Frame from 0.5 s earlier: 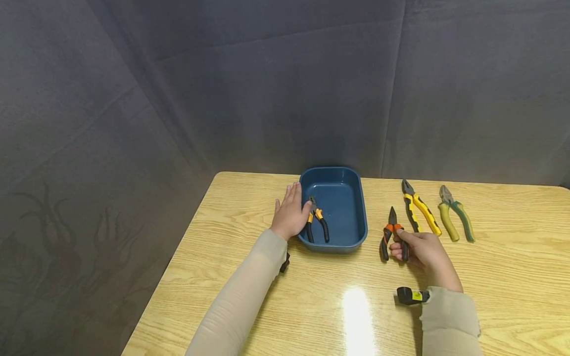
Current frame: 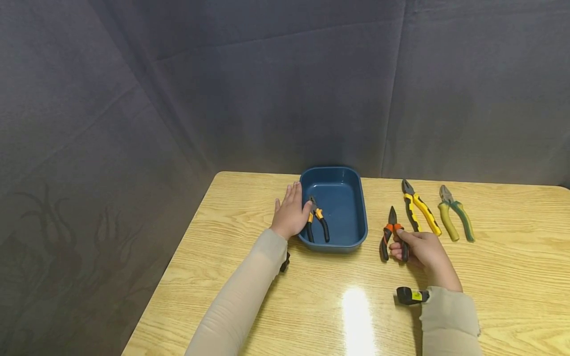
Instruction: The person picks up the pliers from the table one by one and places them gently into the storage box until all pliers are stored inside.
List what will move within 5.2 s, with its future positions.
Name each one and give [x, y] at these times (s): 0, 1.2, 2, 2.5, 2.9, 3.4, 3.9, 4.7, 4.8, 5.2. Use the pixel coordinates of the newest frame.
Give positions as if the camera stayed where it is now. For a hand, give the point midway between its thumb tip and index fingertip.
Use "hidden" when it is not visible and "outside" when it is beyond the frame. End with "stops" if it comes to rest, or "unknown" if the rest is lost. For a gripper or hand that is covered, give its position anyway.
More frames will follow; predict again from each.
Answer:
orange and black needle-nose pliers: [394, 228] [393, 226] [395, 222] [396, 220] [396, 219] [397, 216] [397, 214] [388, 214] [387, 213] [382, 211]
right hand: [389, 232] [390, 231] [393, 227] [392, 225] [392, 224] [393, 221] [394, 219] [386, 218] [385, 217] [381, 214]

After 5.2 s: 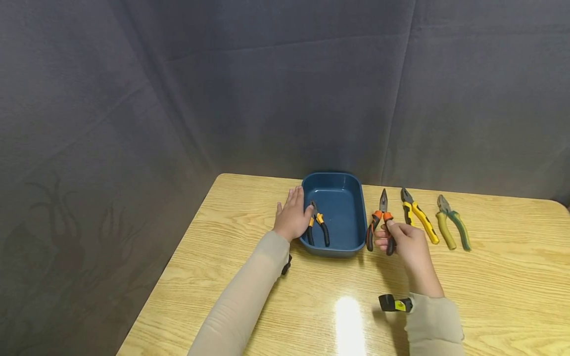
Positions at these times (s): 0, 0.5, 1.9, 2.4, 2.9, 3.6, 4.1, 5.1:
orange and black needle-nose pliers: [382, 217] [375, 214] [354, 202] [347, 200] [339, 201] [331, 203] [330, 205] [329, 209]
right hand: [381, 220] [374, 218] [355, 207] [348, 206] [340, 205] [332, 208] [333, 210] [332, 214]

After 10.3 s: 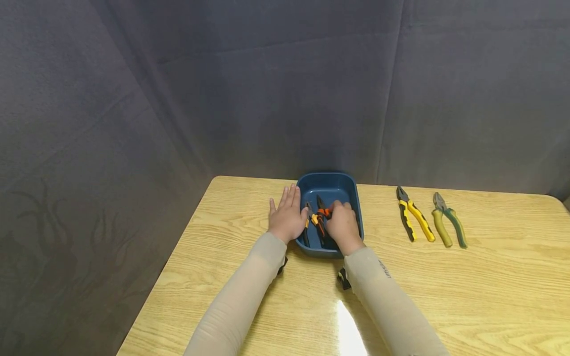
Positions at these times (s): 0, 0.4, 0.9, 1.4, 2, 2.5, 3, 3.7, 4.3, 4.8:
right hand: [329, 213] [329, 211] [330, 208] [329, 201] [338, 194] [344, 193] [358, 193] [369, 196] [379, 195] [389, 197]

